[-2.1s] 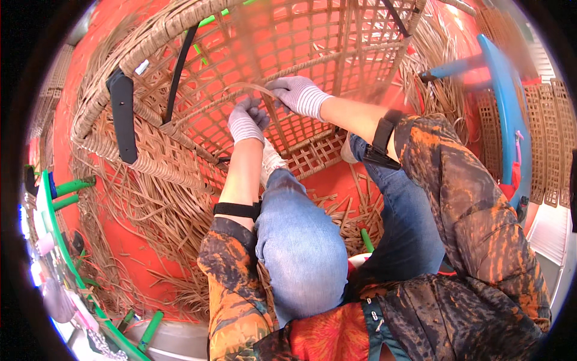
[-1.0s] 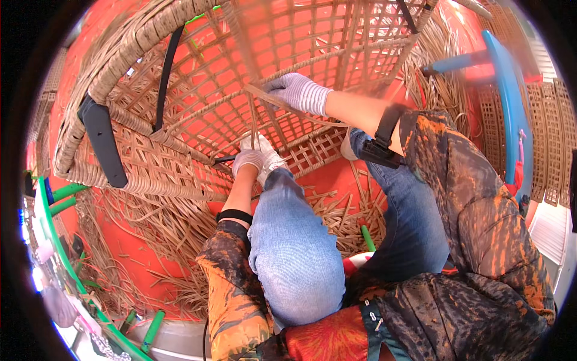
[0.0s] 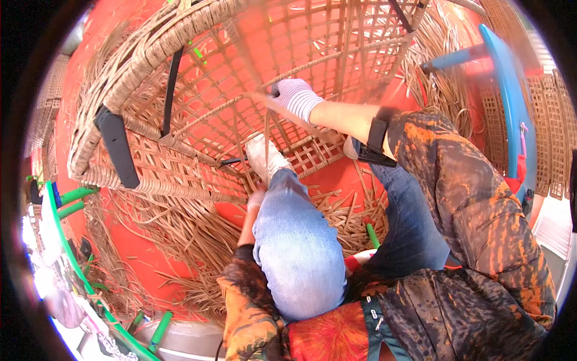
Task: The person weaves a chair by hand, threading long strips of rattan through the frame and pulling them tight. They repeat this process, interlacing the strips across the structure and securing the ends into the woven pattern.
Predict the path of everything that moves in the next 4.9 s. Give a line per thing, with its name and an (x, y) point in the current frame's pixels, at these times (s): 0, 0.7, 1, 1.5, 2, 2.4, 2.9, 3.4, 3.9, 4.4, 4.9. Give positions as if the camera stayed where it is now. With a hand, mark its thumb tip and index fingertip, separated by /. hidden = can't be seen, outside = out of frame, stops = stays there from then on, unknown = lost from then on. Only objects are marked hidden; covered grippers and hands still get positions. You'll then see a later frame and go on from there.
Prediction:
long tan rattan strip: (268, 135) (288, 136) (290, 141) (290, 143) (290, 148) (288, 138) (298, 145) (297, 144) (296, 147) (292, 149) (291, 151)
woven rattan chair: (248, 92) (272, 86) (276, 83) (274, 85) (276, 84) (273, 83) (270, 85) (269, 83) (265, 84) stops
left hand: (268, 195)/(262, 197) (278, 103)/(277, 99) (273, 93)/(276, 87) (275, 88)/(276, 83) (282, 86)/(278, 84) (279, 91)/(272, 85) (275, 93)/(270, 88) (276, 95)/(269, 84) (268, 93)/(265, 90) (272, 94)/(267, 94) (267, 97)/(264, 100)
right hand: (266, 99)/(275, 98) (300, 105)/(304, 100) (302, 107)/(310, 104) (298, 90)/(303, 91) (303, 95)/(307, 92) (291, 98)/(290, 101) (291, 92)/(293, 91) (291, 91)/(294, 93) (281, 98)/(285, 103) (279, 101)/(276, 105) (280, 102)/(281, 98)

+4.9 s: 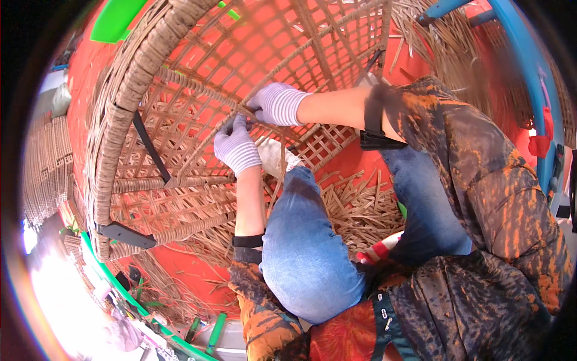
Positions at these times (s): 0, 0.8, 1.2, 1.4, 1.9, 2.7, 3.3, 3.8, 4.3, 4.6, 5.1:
long tan rattan strip: (283, 161) (282, 162) (281, 165) (281, 165) (285, 135) (355, 114) (281, 139) (283, 111) (315, 176) (287, 158) (300, 171)
woven rattan chair: (237, 106) (240, 109) (238, 111) (238, 110) (237, 109) (246, 98) (247, 107) (245, 105) (249, 97) (255, 97) (250, 101)
left hand: (240, 115)/(239, 118) (242, 116)/(253, 115) (249, 115)/(254, 116) (251, 118)/(254, 119) (244, 117)/(247, 110) (251, 102)/(254, 98) (254, 112)/(257, 118) (252, 111)/(251, 108) (252, 108)/(254, 102) (264, 103)/(269, 105) (267, 114)/(263, 112)
right hand: (255, 117)/(256, 110) (254, 109)/(253, 108) (251, 108)/(250, 109) (253, 111)/(255, 107) (325, 162)/(326, 154) (495, 146)/(496, 144) (263, 113)/(263, 116) (304, 123)/(308, 116) (398, 212)/(395, 208) (276, 102)/(269, 97) (329, 196)/(331, 191)

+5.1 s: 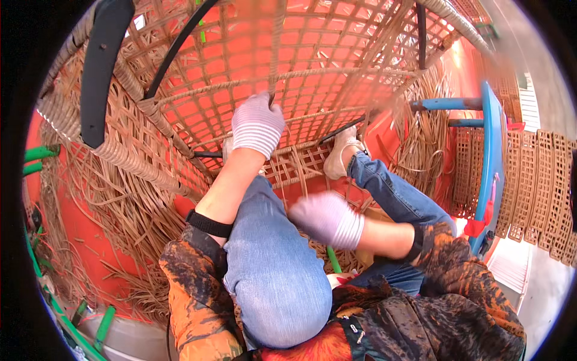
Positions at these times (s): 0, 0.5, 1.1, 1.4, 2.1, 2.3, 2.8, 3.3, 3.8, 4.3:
long tan rattan strip: (280, 180) (261, 155) (308, 190) (272, 175) (293, 213) (282, 187) (274, 171) (276, 186) (263, 172) (299, 130)
left hand: (276, 102)/(268, 99) (270, 93)/(273, 105) (265, 98)/(266, 95) (272, 99)/(271, 109) (268, 104)/(265, 100) (252, 106)/(258, 107) (256, 96)/(260, 100) (276, 112)/(261, 108) (259, 103)/(263, 103) (273, 103)/(272, 103)
right hand: (302, 220)/(305, 215) (286, 91)/(277, 86) (341, 275)/(335, 275) (289, 96)/(281, 93) (350, 273)/(347, 270) (316, 154)/(316, 152) (273, 103)/(265, 101) (297, 203)/(299, 199) (314, 119)/(303, 105) (315, 163)/(316, 161)

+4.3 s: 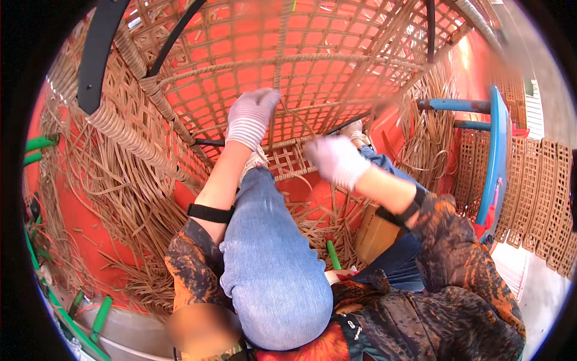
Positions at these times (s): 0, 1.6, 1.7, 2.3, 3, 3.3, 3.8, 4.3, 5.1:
long tan rattan strip: (299, 122) (307, 163) (304, 162) (254, 159) (298, 211) (260, 171) (252, 166) (253, 169) (255, 172)
left hand: (272, 93)/(271, 94) (270, 109)/(263, 107) (268, 108)/(261, 106) (264, 105)/(258, 104) (270, 107)/(265, 102) (257, 108)/(260, 104) (255, 111)/(253, 108) (270, 114)/(260, 110) (260, 108)/(255, 122)
right hand: (315, 157)/(316, 155) (329, 268)/(330, 266) (335, 271)/(336, 268) (274, 104)/(268, 99) (329, 280)/(328, 274) (308, 148)/(306, 144) (275, 112)/(276, 108) (319, 272)/(319, 270) (282, 104)/(274, 103)

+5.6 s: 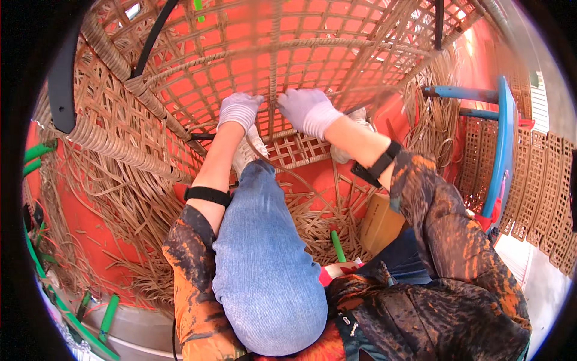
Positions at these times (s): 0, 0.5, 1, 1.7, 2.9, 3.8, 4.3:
long tan rattan strip: (275, 167) (279, 174) (286, 173) (286, 181) (277, 181) (269, 159) (276, 173)
woven rattan chair: (266, 54) (267, 52) (269, 51) (259, 52) (252, 62) (262, 61) (262, 58)
left hand: (259, 98)/(249, 108) (282, 110)/(266, 101) (273, 105)/(270, 100) (262, 111)/(260, 99) (257, 109)/(255, 117) (266, 115)/(262, 113) (280, 111)/(268, 118)
right hand: (289, 109)/(288, 103) (297, 227)/(296, 222) (316, 236)/(318, 234) (321, 213)/(322, 202) (272, 109)/(268, 107) (282, 112)/(287, 111) (290, 206)/(290, 200)

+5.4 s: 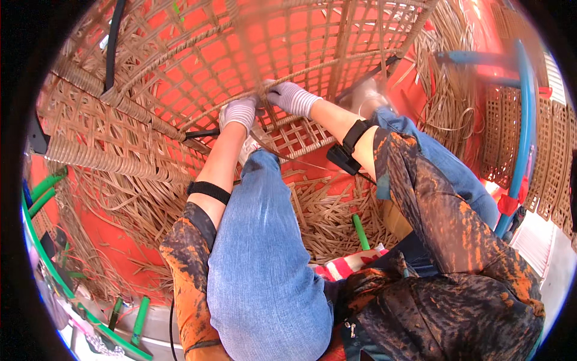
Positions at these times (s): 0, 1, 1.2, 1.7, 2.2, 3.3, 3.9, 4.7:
long tan rattan strip: (279, 156) (286, 176) (285, 171) (282, 159) (288, 152) (293, 182) (312, 150) (300, 151)
woven rattan chair: (239, 43) (234, 44) (234, 47) (234, 50) (234, 52) (238, 55) (240, 54) (228, 62)
left hand: (249, 108)/(249, 104) (260, 100)/(255, 99) (253, 101)/(258, 98) (252, 100)/(255, 101) (252, 105)/(257, 103) (271, 105)/(268, 104) (269, 103)/(260, 97) (260, 104)/(250, 104)
right hand: (265, 97)/(264, 93) (323, 223)/(317, 218) (328, 188)/(328, 186) (268, 96)/(261, 96) (273, 103)/(271, 99) (344, 237)/(332, 228) (283, 96)/(275, 92) (286, 118)/(286, 116)

